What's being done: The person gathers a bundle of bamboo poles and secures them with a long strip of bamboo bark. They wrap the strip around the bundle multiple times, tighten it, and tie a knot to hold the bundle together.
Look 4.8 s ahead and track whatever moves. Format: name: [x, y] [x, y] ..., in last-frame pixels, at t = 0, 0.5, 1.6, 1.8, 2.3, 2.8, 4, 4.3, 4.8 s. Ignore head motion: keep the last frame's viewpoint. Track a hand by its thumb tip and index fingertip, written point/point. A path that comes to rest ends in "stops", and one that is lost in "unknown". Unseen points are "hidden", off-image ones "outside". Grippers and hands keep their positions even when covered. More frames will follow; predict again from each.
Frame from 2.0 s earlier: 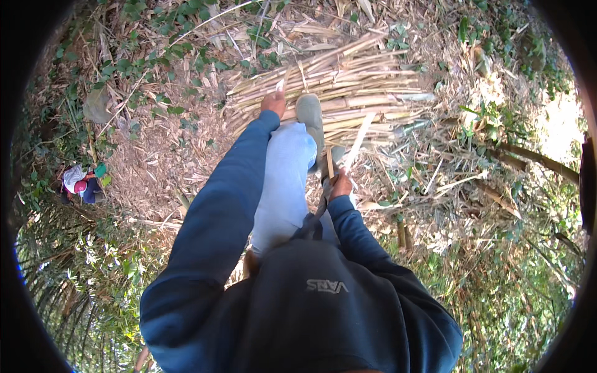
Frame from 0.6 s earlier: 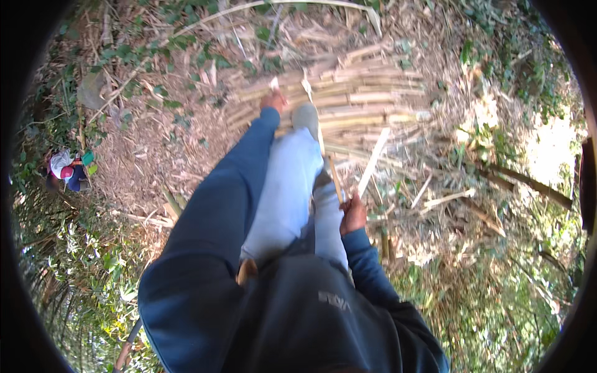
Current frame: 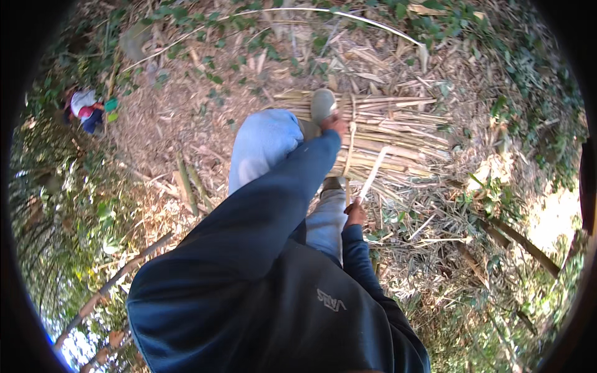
long pale bamboo bark strip: [353, 131] [360, 137] [369, 133] [360, 120] [372, 151] [375, 165] [373, 169] [372, 169] [371, 177]
bundle of bamboo poles: [364, 135] [375, 148] [380, 139] [375, 129] [388, 167] [392, 173] [399, 185] stops
left hand: [336, 108]/[341, 117] [351, 109]/[348, 127] [357, 91]/[348, 102] [335, 78]/[328, 89] [356, 123]/[349, 137] [357, 145]/[350, 157] [364, 144]/[352, 154] [357, 128]/[348, 139] [355, 143]/[351, 153]
right hand: [357, 197]/[349, 210] [364, 202]/[351, 213] [361, 225]/[351, 240] [364, 225]/[354, 238] [369, 229]/[356, 236] [377, 217]/[364, 220] [358, 232]/[344, 232] [354, 227]/[343, 227] [362, 236]/[350, 238]

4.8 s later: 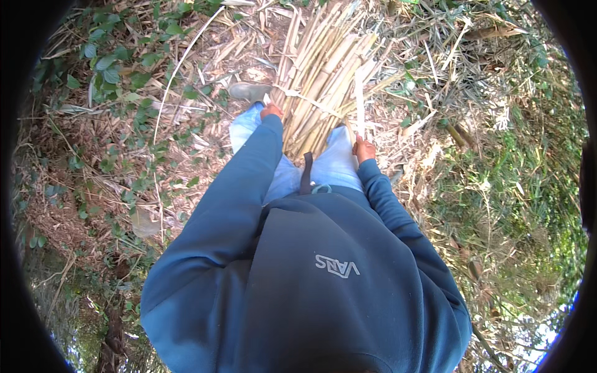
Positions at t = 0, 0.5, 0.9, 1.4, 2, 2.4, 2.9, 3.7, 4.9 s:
long pale bamboo bark strip: [302, 97] [296, 87] [270, 76] [287, 84] [300, 89] [305, 84] [298, 88] [294, 84] [296, 83]
left hand: [268, 99]/[276, 106] [264, 96]/[267, 109] [225, 101]/[231, 111] [235, 66]/[245, 72] [259, 84]/[270, 91] [267, 83]/[273, 96] [262, 98]/[271, 105] [267, 89]/[275, 101] [240, 81]/[242, 90]
right hand: [358, 134]/[354, 147] [342, 117]/[340, 128] [313, 116]/[306, 130] [345, 114]/[341, 128] [345, 122]/[346, 132] [359, 121]/[358, 131] [351, 120]/[349, 131] [356, 110]/[352, 128] [339, 117]/[339, 128]

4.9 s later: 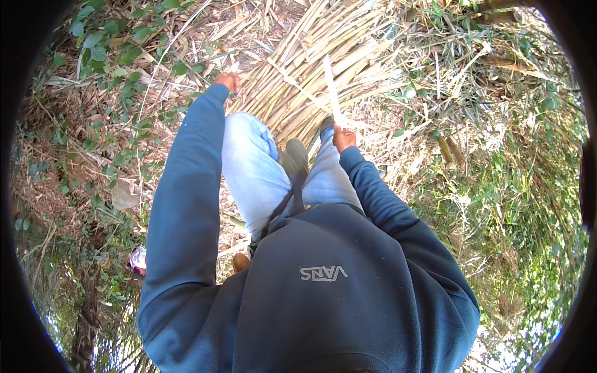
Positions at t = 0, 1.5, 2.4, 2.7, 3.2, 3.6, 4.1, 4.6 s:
long pale bamboo bark strip: [294, 83] [281, 69] [279, 58] [276, 56] [271, 48] [281, 65] [282, 71] [283, 76]
left hand: [236, 73]/[237, 83] outside/[216, 2] [239, 58]/[244, 72] [233, 41]/[243, 54] [246, 34]/[258, 49] [213, 37]/[238, 40] [259, 38]/[265, 42] [259, 51]/[265, 55]
right hand: [333, 125]/[332, 135] [343, 158]/[336, 168] [293, 96]/[295, 112] [270, 67]/[276, 80] [256, 57]/[265, 64] [261, 56]/[265, 64] [263, 58]/[271, 53] [266, 76]/[267, 64]

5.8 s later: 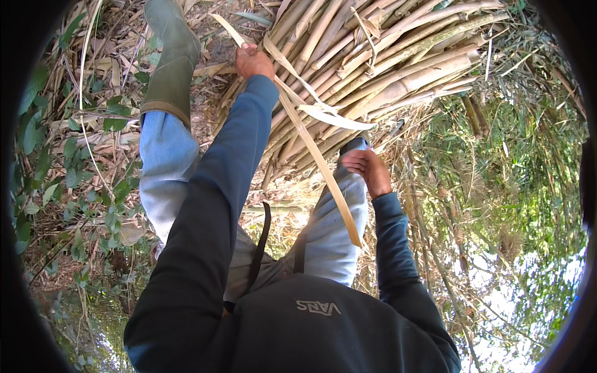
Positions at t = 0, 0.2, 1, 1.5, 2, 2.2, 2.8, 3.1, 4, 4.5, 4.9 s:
long pale bamboo bark strip: [312, 104] [312, 104] [326, 116] [314, 92] [301, 92] [302, 93] [279, 87] [288, 87] [269, 84] [284, 79] [285, 84]
bundle of bamboo poles: [350, 75] [350, 75] [351, 84] [343, 78] [344, 75] [349, 82] [336, 81] [352, 59] [327, 56] [332, 77] [344, 70]
left hand: [244, 44]/[255, 48] [246, 44]/[256, 47] [242, 33]/[255, 39] [240, 0]/[247, 1] [232, 16]/[226, 16] [231, 10]/[229, 16] outside/[209, 1] [229, 18]/[222, 24] [218, 14]/[213, 18] [233, 33]/[223, 37] [238, 20]/[226, 22]
right hand: [362, 148]/[347, 154] [307, 145]/[301, 153] [318, 168]/[321, 193] [323, 138]/[325, 151] [323, 135]/[321, 151] [321, 133]/[322, 154] [324, 130]/[330, 146] [321, 133]/[327, 149] [299, 118]/[304, 136] [303, 162]/[308, 176] [312, 123]/[319, 139]

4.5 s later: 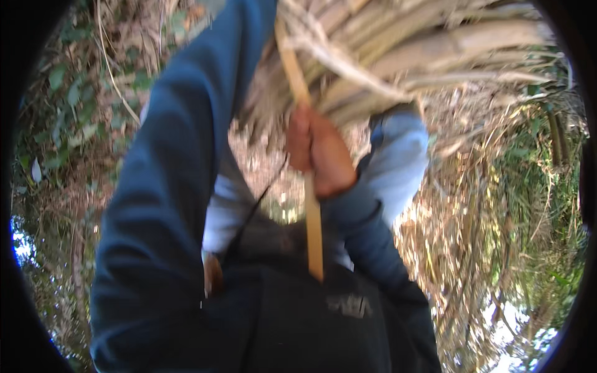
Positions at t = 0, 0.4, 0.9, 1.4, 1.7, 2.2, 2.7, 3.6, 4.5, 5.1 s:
long pale bamboo bark strip: [308, 45] [311, 51] [318, 52] [353, 45] [352, 39] [323, 26] [344, 41] [352, 46] [333, 42] [350, 44]
bundle of bamboo poles: [373, 47] [392, 39] [416, 25] [400, 22] [396, 17] stops
left hand: outside/[257, 4] outside outside [257, 1]/[262, 2] [251, 39]/[257, 38] [381, 164]/[380, 156] [499, 75]/[494, 21] [337, 57]/[336, 67] [323, 32]/[321, 30] [321, 50]/[333, 50]
right hand: [298, 148]/[299, 167] [312, 97]/[317, 120] [338, 105]/[344, 130] [378, 87]/[396, 110] [406, 49]/[435, 66] outside [339, 120]/[339, 106] [384, 102]/[388, 104] [357, 115]/[355, 145] [418, 16]/[417, 13]

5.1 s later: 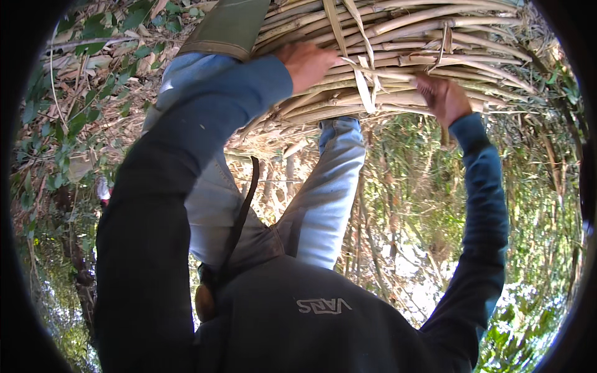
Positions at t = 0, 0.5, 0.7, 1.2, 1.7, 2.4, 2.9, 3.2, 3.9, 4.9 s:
long pale bamboo bark strip: [359, 70] [346, 31] [353, 63] [355, 71] [359, 72] [359, 69] [354, 70] stops
left hand: [331, 61]/[336, 63] [377, 79]/[390, 88] [369, 67]/[383, 66] [357, 71]/[365, 60] [360, 70]/[369, 61] [346, 62]/[355, 88] [342, 61]/[349, 88] [340, 61]/[353, 89] [341, 66]/[355, 89] [339, 81]/[354, 95]
right hand: [417, 81]/[414, 74] [294, 71]/[299, 71] [332, 115]/[330, 105] [373, 127]/[367, 103] [399, 125]/[384, 102] [378, 155]/[372, 155] [358, 151]/[349, 155] [355, 150]/[356, 156] [379, 142]/[378, 144] [362, 153]/[357, 158]

